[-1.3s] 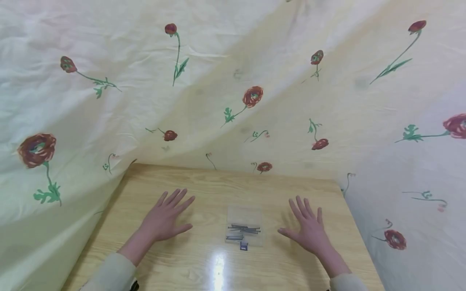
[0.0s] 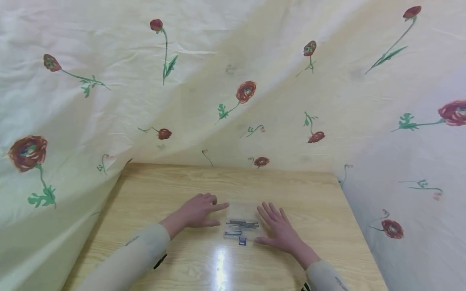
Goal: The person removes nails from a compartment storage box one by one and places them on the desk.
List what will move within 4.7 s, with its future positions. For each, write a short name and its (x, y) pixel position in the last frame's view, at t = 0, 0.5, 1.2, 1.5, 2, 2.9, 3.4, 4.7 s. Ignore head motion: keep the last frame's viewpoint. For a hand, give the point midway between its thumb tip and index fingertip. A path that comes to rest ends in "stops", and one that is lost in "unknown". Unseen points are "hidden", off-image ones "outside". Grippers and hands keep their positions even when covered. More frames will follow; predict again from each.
left hand: (232, 215) (239, 217) (245, 222) (243, 221) (243, 222) (242, 225) stops

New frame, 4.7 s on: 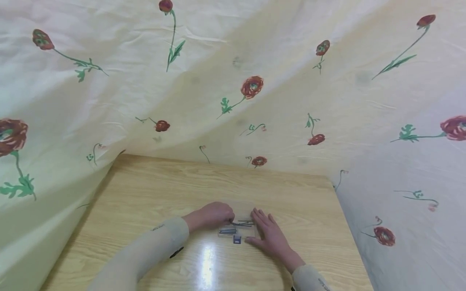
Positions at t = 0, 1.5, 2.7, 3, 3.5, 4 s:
dark metal nail: hidden (219, 206) (201, 183) stops
left hand: (238, 224) (222, 205) (204, 184) stops

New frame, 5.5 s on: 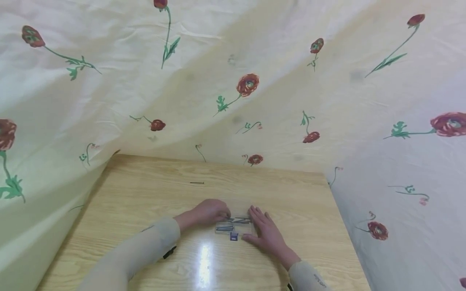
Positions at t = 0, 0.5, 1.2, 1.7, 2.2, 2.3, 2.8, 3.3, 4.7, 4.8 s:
dark metal nail: hidden hidden hidden hidden hidden hidden hidden (212, 196) (197, 186) (197, 186)
left hand: (236, 220) (237, 221) (236, 221) (236, 221) (235, 220) (234, 220) (236, 219) (220, 197) (205, 187) (205, 186)

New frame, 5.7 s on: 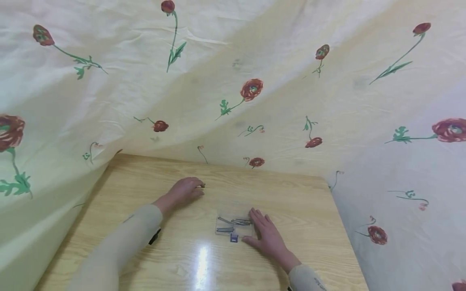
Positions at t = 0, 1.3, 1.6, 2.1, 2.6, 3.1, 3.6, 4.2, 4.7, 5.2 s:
dark metal nail: hidden hidden hidden hidden hidden (232, 214) (210, 197) (199, 193) stops
left hand: (211, 190) (234, 221) (236, 222) (235, 222) (235, 225) (239, 216) (218, 197) (206, 194) stops

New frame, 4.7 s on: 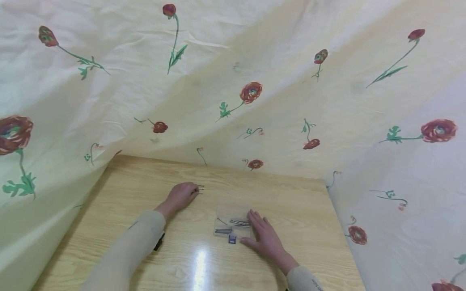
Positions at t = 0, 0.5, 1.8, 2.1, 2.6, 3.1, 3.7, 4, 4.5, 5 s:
left hand: (205, 193) (206, 192) (231, 214) (232, 216) stops

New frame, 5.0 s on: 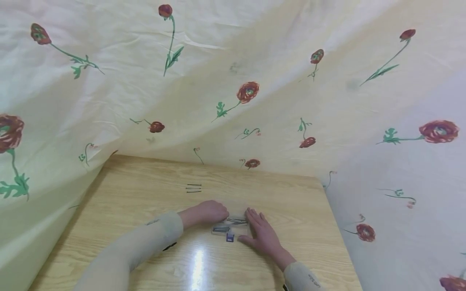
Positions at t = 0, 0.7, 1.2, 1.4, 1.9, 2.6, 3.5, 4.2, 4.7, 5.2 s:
dark metal nail: hidden (223, 207) (195, 200) (194, 200) (196, 195) stops
left hand: (230, 220) (229, 208) (200, 199) (200, 200) (200, 196) (200, 196) (197, 195) (210, 197) (233, 209) (242, 218)

